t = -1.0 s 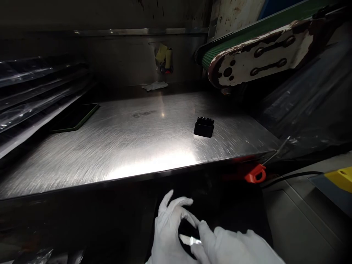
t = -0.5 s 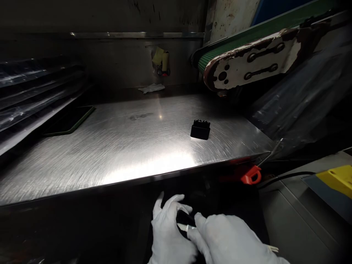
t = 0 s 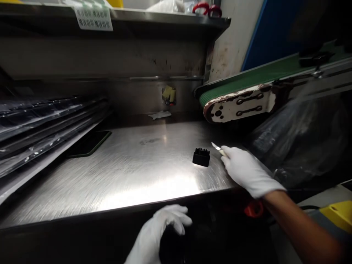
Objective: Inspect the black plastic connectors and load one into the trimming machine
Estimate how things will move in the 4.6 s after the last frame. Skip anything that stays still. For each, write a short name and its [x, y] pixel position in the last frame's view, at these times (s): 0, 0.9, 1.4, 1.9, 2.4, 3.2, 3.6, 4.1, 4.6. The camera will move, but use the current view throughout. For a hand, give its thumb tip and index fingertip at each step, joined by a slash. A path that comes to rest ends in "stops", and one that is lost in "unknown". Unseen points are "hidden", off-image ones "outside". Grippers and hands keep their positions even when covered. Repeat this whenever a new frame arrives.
black plastic connector: [201, 157] [190, 148] [179, 141] [177, 148] [176, 148] [178, 143] [175, 139] [176, 138] [178, 148]
black plastic connector: [181, 215] [169, 159] [158, 151] [160, 151] [159, 151] [156, 148] [157, 150] [158, 145] [159, 149]
left hand: [192, 256]/[182, 241] [169, 162]/[167, 138] [164, 153]/[162, 138] [166, 153]/[163, 140] [167, 151]/[164, 139] [164, 152]/[161, 137] [161, 154]/[161, 138] [162, 149]/[163, 142] [163, 152]/[160, 148]
right hand: [223, 156]/[221, 158] [185, 144]/[187, 139] [177, 141]/[177, 136] [179, 153]/[174, 139] [188, 131]/[187, 131] [174, 150]/[175, 147] [176, 137]/[178, 146] [178, 137]/[179, 142] [180, 152]/[174, 147]

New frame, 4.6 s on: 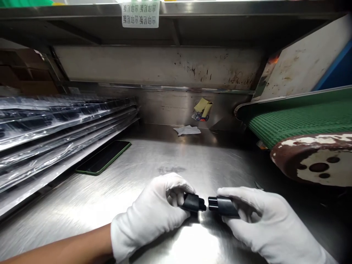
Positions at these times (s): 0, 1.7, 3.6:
black plastic connector: [192, 203] [187, 197] hidden
left hand: [200, 216]/[195, 203] [181, 205]/[188, 193] unknown
right hand: [227, 217]/[213, 198] [228, 211]/[227, 181] unknown

